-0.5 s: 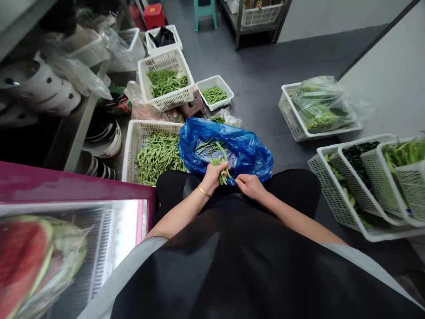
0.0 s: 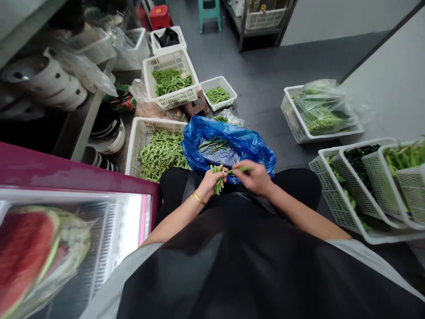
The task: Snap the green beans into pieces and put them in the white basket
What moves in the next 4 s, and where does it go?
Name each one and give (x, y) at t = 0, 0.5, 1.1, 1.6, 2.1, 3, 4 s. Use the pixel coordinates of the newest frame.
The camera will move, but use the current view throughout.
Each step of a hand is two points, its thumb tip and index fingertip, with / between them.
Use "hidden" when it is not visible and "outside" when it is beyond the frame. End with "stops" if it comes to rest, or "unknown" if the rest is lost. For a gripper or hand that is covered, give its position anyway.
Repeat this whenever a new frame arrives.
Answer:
bunch of snapped green bean pieces: (218, 179) (220, 181) (221, 179) (227, 180) hidden hidden hidden
long green bean: (238, 169) (234, 168) (229, 175) hidden hidden hidden hidden
long green bean: hidden hidden hidden hidden hidden (221, 153) (230, 162)
left hand: (228, 175)/(228, 171) (232, 178)/(231, 173) (231, 174)/(227, 170) (236, 183)/(233, 172) unknown
right hand: (234, 170)/(232, 169) (229, 170)/(230, 173) (222, 182)/(232, 186) (232, 176)/(242, 184) (242, 182)/(242, 183) (227, 158)/(229, 164) (237, 180)/(237, 177)

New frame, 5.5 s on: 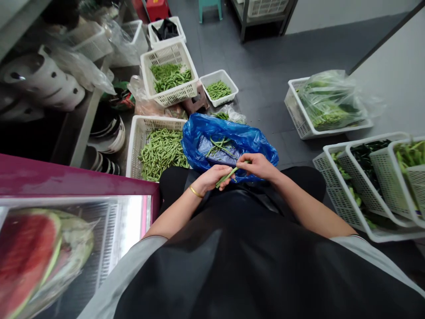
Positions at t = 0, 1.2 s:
right hand: (237, 163)/(239, 166) (232, 176)/(240, 184)

